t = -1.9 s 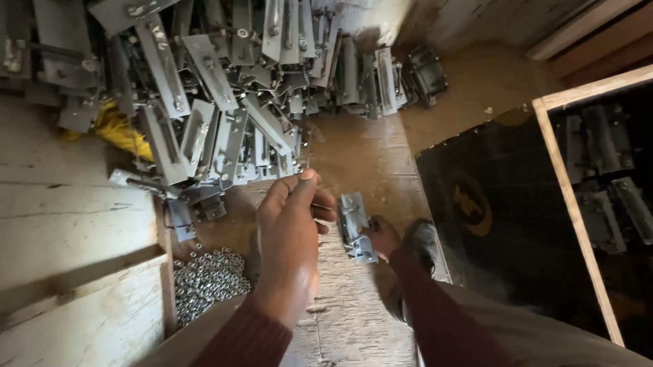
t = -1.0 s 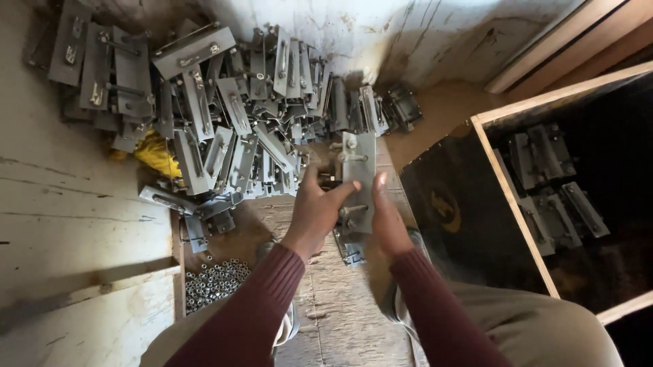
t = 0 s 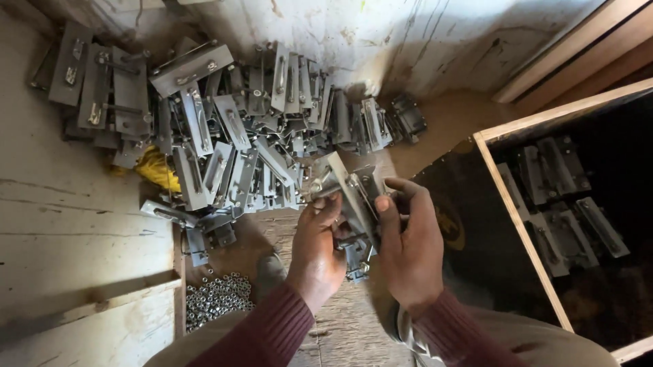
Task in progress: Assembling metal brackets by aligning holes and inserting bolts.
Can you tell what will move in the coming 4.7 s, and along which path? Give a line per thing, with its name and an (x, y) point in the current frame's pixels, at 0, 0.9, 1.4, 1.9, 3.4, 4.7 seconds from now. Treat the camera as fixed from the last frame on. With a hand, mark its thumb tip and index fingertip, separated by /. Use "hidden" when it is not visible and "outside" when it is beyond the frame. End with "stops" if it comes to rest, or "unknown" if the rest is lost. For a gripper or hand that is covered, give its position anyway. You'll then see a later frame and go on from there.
gray metal bracket with bolts: (349, 199) (349, 203) (346, 209) (353, 231) (333, 217) (324, 227)
gray metal bracket with bolts: (375, 204) (385, 212) (402, 223) (432, 210) (422, 206) (399, 220)
left hand: (338, 195)/(345, 193) (334, 197)/(344, 196) (329, 184)/(357, 194) (332, 189)/(336, 178) (318, 181)/(338, 185) (340, 218)/(333, 203)
right hand: (386, 199)/(391, 183) (389, 198)/(397, 189) (417, 184)/(390, 180) (452, 167)/(420, 157) (440, 155)/(387, 157) (397, 179)/(384, 196)

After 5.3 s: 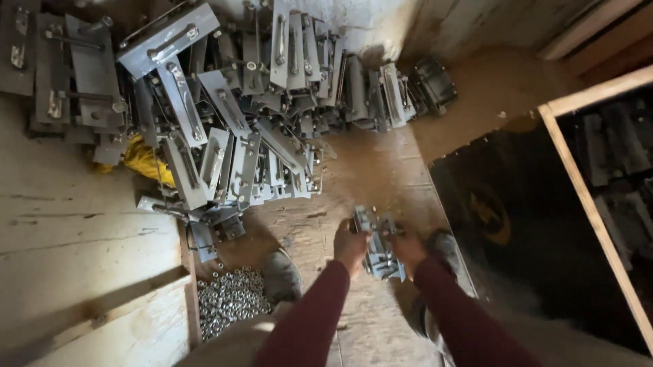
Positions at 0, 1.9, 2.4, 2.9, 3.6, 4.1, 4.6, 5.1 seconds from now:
gray metal bracket with bolts: (366, 234) hidden (363, 253) stops
gray metal bracket with bolts: (225, 103) (225, 103) (225, 103) (215, 103) (188, 81) (275, 185) (301, 218) (305, 232)
left hand: (374, 234)/(362, 223) (391, 207)/(393, 208) (317, 151)/(328, 144) (219, 115)/(210, 113) (198, 93)/(185, 80) (254, 122)/(277, 143) (300, 178)/(330, 158) (319, 193)/(343, 178)

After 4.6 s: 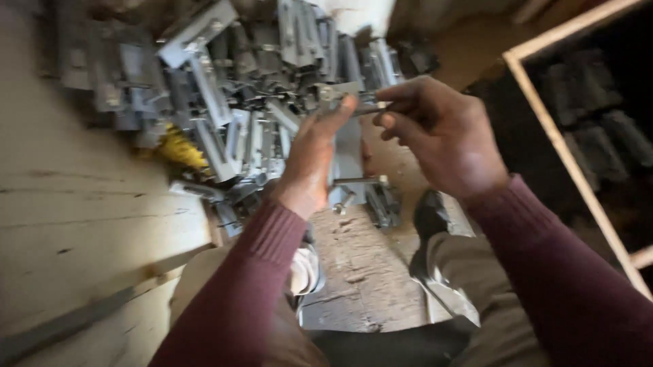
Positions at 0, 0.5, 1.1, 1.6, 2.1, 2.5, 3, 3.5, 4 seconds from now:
gray metal bracket with bolts: (345, 146) (350, 151) (369, 152) (370, 149) (379, 153) (369, 149) (363, 148) stops
left hand: (352, 100)/(363, 96) (368, 105)/(376, 105) (412, 105)/(400, 111) (392, 109)/(398, 121) (402, 113)/(409, 121) (365, 108)/(372, 104) (364, 106)/(370, 100) (373, 110)/(383, 109) (371, 100)/(375, 105)
right hand: (379, 120)/(379, 97) (382, 128)/(389, 116) (416, 115)/(415, 141) (410, 119)/(411, 127) (427, 115)/(419, 139) (386, 194)/(399, 93) (376, 186)/(390, 103) (404, 131)/(406, 107) (398, 148)/(402, 142)

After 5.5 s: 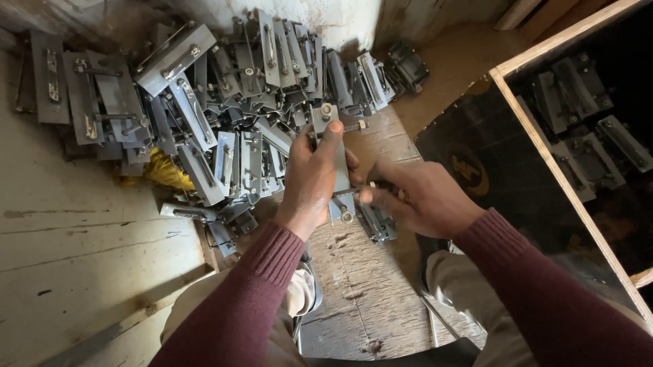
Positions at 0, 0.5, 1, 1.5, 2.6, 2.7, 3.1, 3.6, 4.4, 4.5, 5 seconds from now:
gray metal bracket with bolts: (334, 163) (342, 161) (350, 164) (348, 164) (335, 160) (320, 159) (314, 163) (311, 164) (308, 163) (306, 165) (301, 162)
left hand: (334, 122)/(338, 127) (360, 141)/(342, 135) (359, 156)/(346, 139) (363, 154)/(346, 138) (353, 145)/(332, 143) (334, 140)/(318, 142) (333, 135)/(311, 143) (331, 137)/(309, 146) (326, 136)/(309, 148) (318, 134)/(304, 147) (315, 131)/(303, 146)
right hand: (367, 197)/(370, 185) (383, 163)/(391, 142) (398, 139)/(400, 142) (377, 154)/(392, 144) (377, 160)/(371, 174) (361, 191)/(356, 184) (349, 211)/(363, 217) (352, 223)/(355, 205) (344, 219)/(365, 216) (346, 216)/(366, 214) (346, 214)/(358, 208)

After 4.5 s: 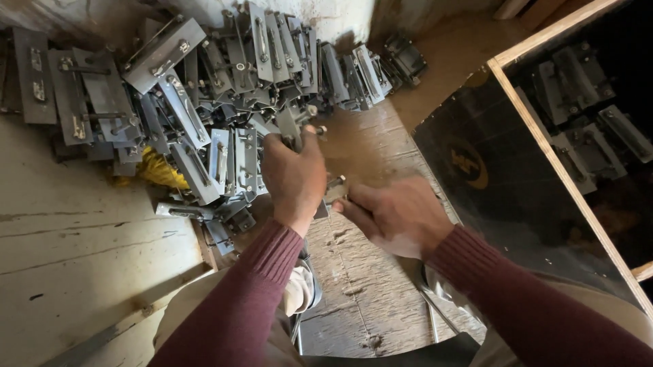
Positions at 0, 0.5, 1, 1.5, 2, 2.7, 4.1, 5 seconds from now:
gray metal bracket with bolts: (302, 161) (294, 158) (299, 159) (296, 159) (292, 148) (284, 134) (285, 150) (283, 150)
left hand: (314, 129)/(300, 143) (311, 127)/(299, 141) (315, 127)/(297, 138) (319, 126)/(301, 135) (320, 124)/(301, 135) (315, 121)/(305, 127) (311, 129)/(306, 135) (309, 123)/(307, 129)
right hand: (344, 212)/(364, 211) (344, 210)/(356, 204) (338, 212)/(359, 215) (340, 212)/(353, 207) (337, 203)/(352, 194) (337, 206)/(352, 206) (340, 198)/(356, 217) (344, 196)/(353, 208)

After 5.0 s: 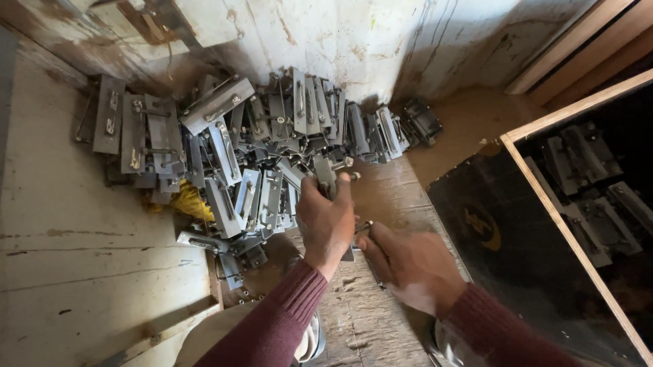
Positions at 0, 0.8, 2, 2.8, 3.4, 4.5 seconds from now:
gray metal bracket with bolts: (332, 204) (355, 196) (422, 264) (420, 260) stops
gray metal bracket with bolts: (299, 101) (299, 101) (299, 101) (299, 98) (330, 83) (391, 214)
left hand: (342, 176)/(338, 181) (345, 160)/(363, 162) (350, 214)/(358, 202) (306, 187)/(313, 181) (314, 176)/(317, 175) (406, 188)/(410, 180)
right hand: (368, 245)/(374, 258) (389, 192)/(377, 214) (425, 263)/(423, 255) (286, 109)/(299, 120) (333, 82)/(337, 86) (400, 221)/(395, 215)

